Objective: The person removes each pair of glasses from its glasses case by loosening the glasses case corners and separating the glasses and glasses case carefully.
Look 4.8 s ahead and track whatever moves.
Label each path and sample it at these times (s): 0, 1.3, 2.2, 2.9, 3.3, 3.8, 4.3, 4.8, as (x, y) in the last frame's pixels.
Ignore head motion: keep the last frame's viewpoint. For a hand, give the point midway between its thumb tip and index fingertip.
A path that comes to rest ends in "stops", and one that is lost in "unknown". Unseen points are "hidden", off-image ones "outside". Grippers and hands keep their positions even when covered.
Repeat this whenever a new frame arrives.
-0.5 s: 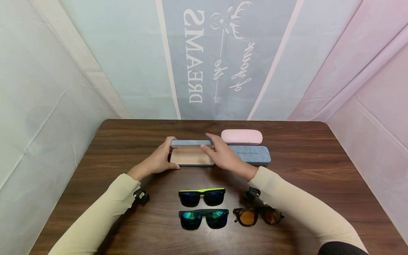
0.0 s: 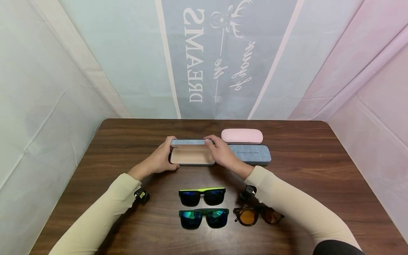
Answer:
right hand: (207, 140) (206, 147) (206, 150) (208, 158) (207, 159) (205, 155) (205, 154) unknown

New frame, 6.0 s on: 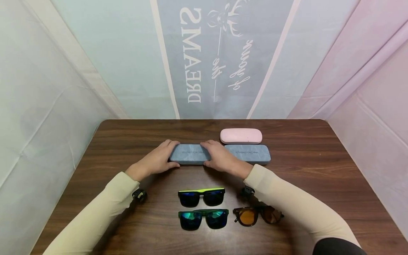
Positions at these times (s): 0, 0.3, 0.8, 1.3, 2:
blue-gray glasses case: (191, 154) (191, 149) (192, 143) (192, 138) (192, 139)
left hand: (182, 154) (183, 150) (185, 143) (185, 138) (186, 139)
right hand: (204, 154) (205, 148) (207, 142) (207, 136) (208, 137)

